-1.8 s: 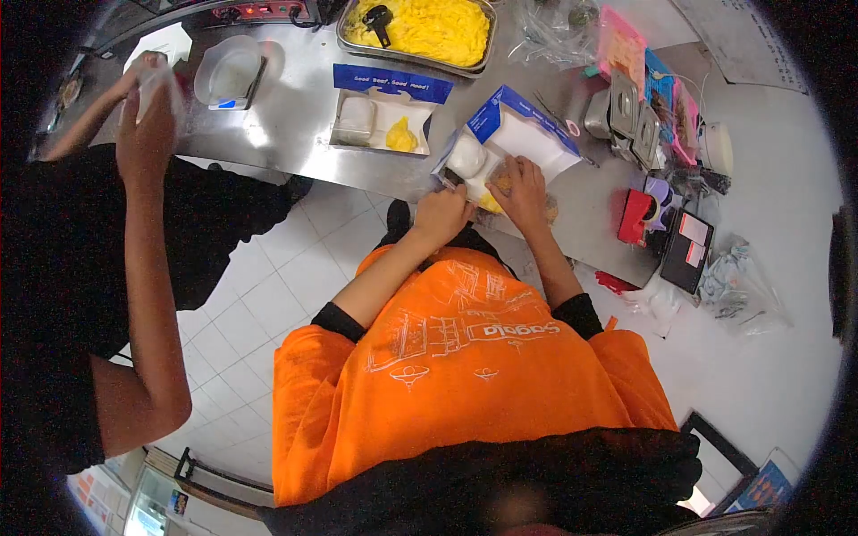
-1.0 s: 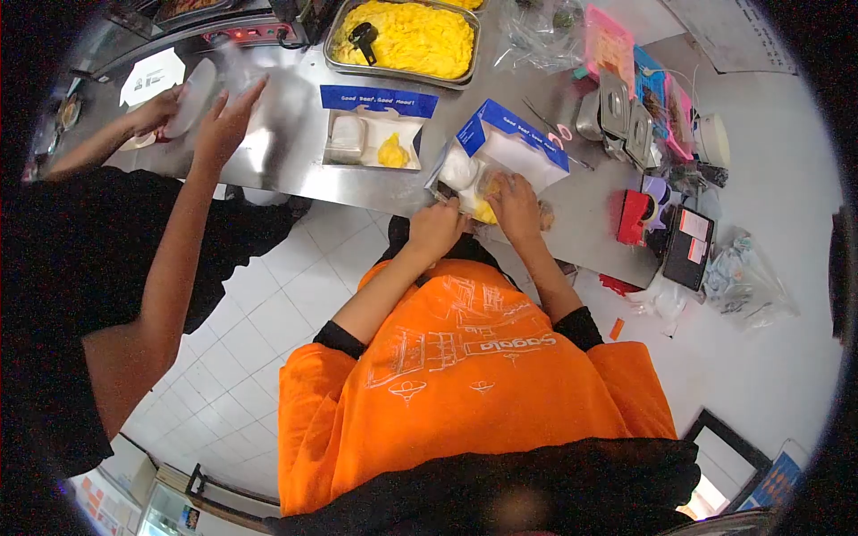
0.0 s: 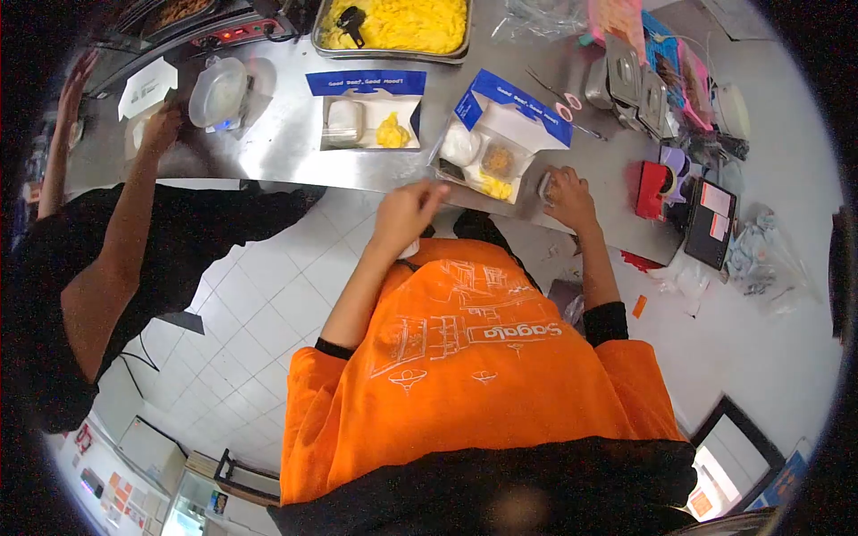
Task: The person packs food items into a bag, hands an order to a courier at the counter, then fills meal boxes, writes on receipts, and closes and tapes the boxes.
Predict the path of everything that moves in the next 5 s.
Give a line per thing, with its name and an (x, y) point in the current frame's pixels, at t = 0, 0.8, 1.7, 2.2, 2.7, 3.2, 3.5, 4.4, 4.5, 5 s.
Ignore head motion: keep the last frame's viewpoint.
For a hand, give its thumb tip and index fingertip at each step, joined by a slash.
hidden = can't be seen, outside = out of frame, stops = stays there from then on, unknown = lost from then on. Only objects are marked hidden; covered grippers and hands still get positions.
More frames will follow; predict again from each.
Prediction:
small clear food container: (551, 190) (404, 119) (388, 101) (401, 103) (401, 103) (401, 103) hidden hidden hidden hidden
white paper receipt: hidden hidden hidden hidden (550, 220) (559, 183) (565, 178) stops
ballpoint pen: (587, 131) (587, 131) (587, 131) (587, 131) (587, 131) (617, 175) (627, 189) (589, 198) stops
left hand: (440, 194)/(430, 187) (335, 82)/(328, 89) (329, 108)/(325, 102) (336, 128)/(315, 129) (579, 171)/(593, 178) (574, 182)/(565, 156) (582, 192)/(571, 150) (575, 190)/(572, 147) (579, 192)/(572, 147) (579, 196)/(571, 148)
right hand: (551, 209)/(550, 168) (399, 133)/(417, 88) (378, 119)/(390, 83) (412, 121)/(417, 99) (580, 148)/(583, 132) (623, 170)/(619, 159) (630, 178)/(617, 172) (579, 183)/(582, 178) stops

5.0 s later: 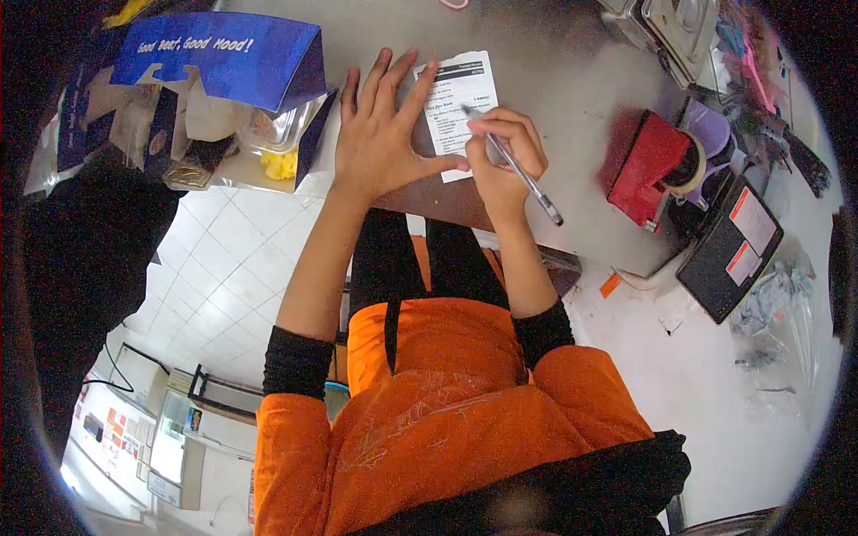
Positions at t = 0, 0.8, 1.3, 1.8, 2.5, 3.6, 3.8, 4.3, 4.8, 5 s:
ballpoint pen: (513, 165) (523, 165) (518, 168) (508, 194) (516, 197) (526, 195) (520, 194) (521, 209) (538, 217) (522, 211)
right hand: (476, 138)/(485, 130) (473, 140)/(481, 136) (473, 144)/(481, 139) (466, 157)/(470, 155) (480, 160)/(486, 156) (478, 153)/(489, 152) (477, 151)/(488, 151) (483, 155)/(496, 155) (493, 150)/(509, 150) (496, 130)/(509, 117)

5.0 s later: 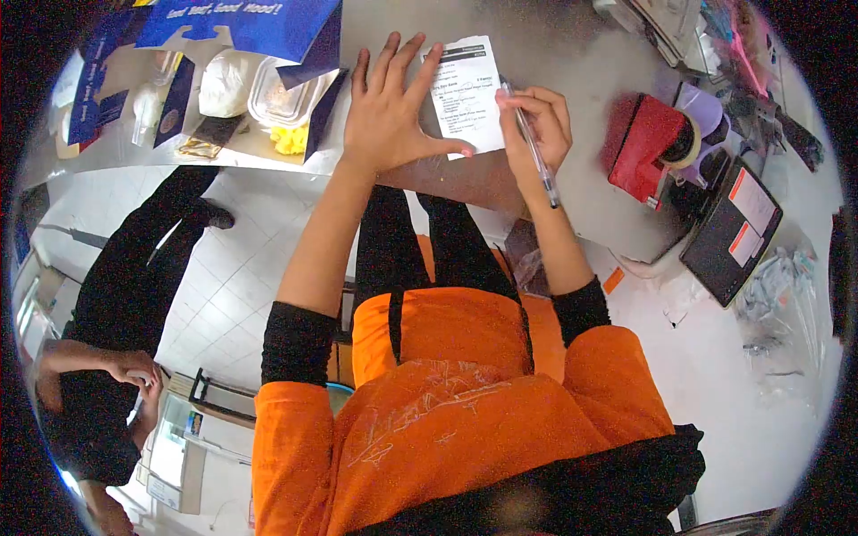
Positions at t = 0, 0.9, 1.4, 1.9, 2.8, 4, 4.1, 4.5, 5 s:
blue printed meal box: (244, 78) (244, 78) (244, 78) (244, 78) (314, 102) (288, 119) (290, 113) (297, 107) (316, 102)
ballpoint pen: (528, 141) (509, 96) (488, 100) (471, 92) stops
left hand: (468, 152)/(442, 47) (471, 152)/(442, 45) (472, 155)/(439, 45) (345, 196)/(319, 172) (320, 251)/(285, 175) (212, 192)/(204, 177) (204, 173)/(207, 161) (184, 161)/(218, 146) (211, 136)/(229, 139)
right hand: (499, 108)/(510, 93) (504, 78)/(493, 57) (495, 80)/(463, 57) (500, 66)/(480, 36) (385, 157)/(416, 71) (285, 77)/(282, 28) (270, 66)/(280, 21) (268, 61)/(285, 22) (290, 53)/(311, 23)

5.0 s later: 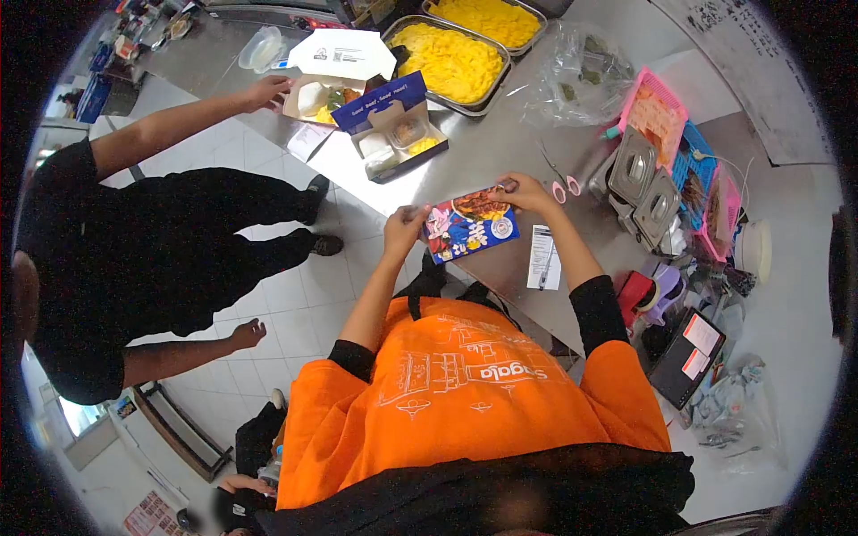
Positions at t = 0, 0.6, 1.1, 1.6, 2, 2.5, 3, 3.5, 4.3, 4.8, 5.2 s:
blue printed meal box: (471, 225) (472, 217) (512, 260) (636, 340) (639, 394) (612, 299) (630, 323) (634, 312) (636, 327) (638, 338) (613, 304)
piece of clear tape: hidden hidden hidden hidden hidden hidden hidden (612, 332) (661, 365) (651, 366) (651, 355)
left hand: (426, 207)/(417, 213) (434, 191)/(429, 203) (470, 196)/(482, 220) (593, 286)/(609, 283) (574, 422)/(595, 421) (625, 314)/(618, 284) (646, 345)/(637, 292) (649, 328)/(637, 293) unknown
right hand: (491, 197)/(498, 185) (497, 192)/(500, 188) (574, 245)/(567, 243) (682, 366)/(668, 347) (667, 427)/(657, 409) (620, 348)/(623, 346) (633, 319)/(626, 319) (615, 334)/(607, 333) (660, 372)/(653, 371) (652, 370)/(642, 366) (652, 360)/(646, 357)

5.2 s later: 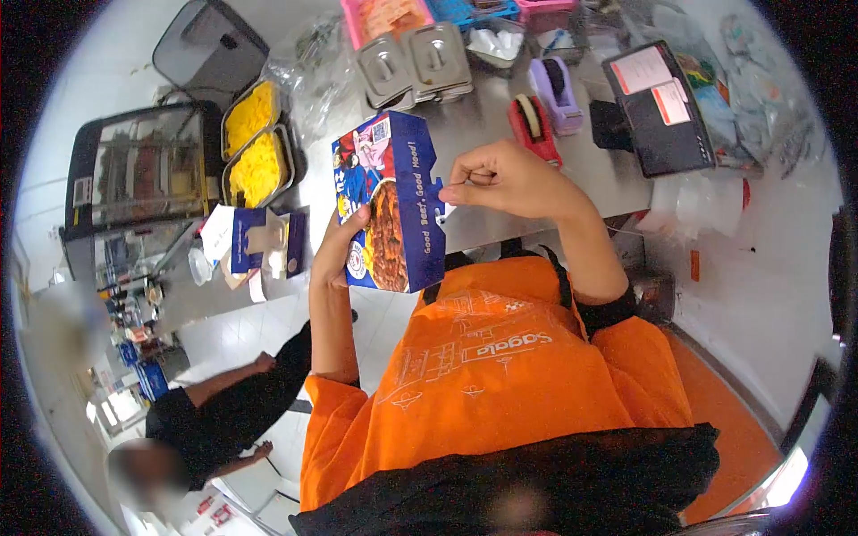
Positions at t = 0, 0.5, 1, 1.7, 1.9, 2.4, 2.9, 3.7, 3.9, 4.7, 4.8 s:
blue printed meal box: (386, 201) (309, 235) (320, 241) (328, 235) (328, 235) (328, 235) (335, 233) (336, 233) (328, 245) (333, 232) (334, 230)
piece of clear tape: (444, 196) (327, 224) (307, 259) (311, 262) (319, 272) (380, 270) hidden hidden hidden hidden hidden
left hand: (364, 206)/(372, 191) (304, 237)/(302, 221) (315, 242)/(301, 232) (309, 263)/(317, 258) (313, 269)/(324, 265) (366, 277)/(379, 273) (436, 302)/(444, 296) (314, 247)/(322, 249) (316, 265)/(323, 263) (288, 190)/(318, 205) (289, 193)/(321, 202)
right hand: (445, 201)/(454, 201) (332, 225)/(333, 215) (305, 260)/(312, 256) (309, 263)/(306, 254) (321, 272)/(319, 266) (371, 276)/(377, 246) (352, 249)/(367, 232) (327, 254)/(345, 236) (319, 262)/(329, 240) (329, 271)/(348, 240) (336, 270)/(356, 241)

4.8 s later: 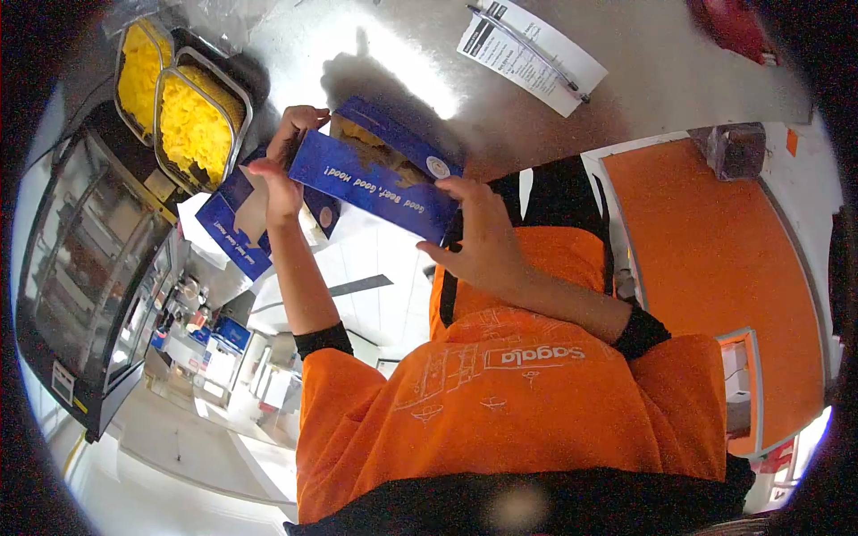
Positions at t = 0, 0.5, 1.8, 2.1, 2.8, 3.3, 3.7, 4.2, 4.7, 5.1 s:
blue printed meal box: (378, 169) (396, 164) (536, 131) (692, 93) (781, 195) (551, 272) (416, 253) (357, 108) (347, 80) (347, 80)
blue printed meal box: (247, 221) (247, 221) (247, 221) (247, 221) (247, 221) (247, 221) (247, 221) (247, 221) (268, 227) (304, 241)
left hand: (254, 169)/(323, 125) (305, 129)/(339, 99) (518, 169)/(474, 96) (731, 153)/(666, 58) (816, 370)/(802, 206) (510, 372)/(511, 278) (352, 333)/(382, 283) (331, 185)/(296, 175) (270, 273)/(238, 265) (309, 290)/(287, 272)
right hand: (420, 245)/(439, 180) (435, 222)/(471, 184) (747, 101)/(744, 59) unknown

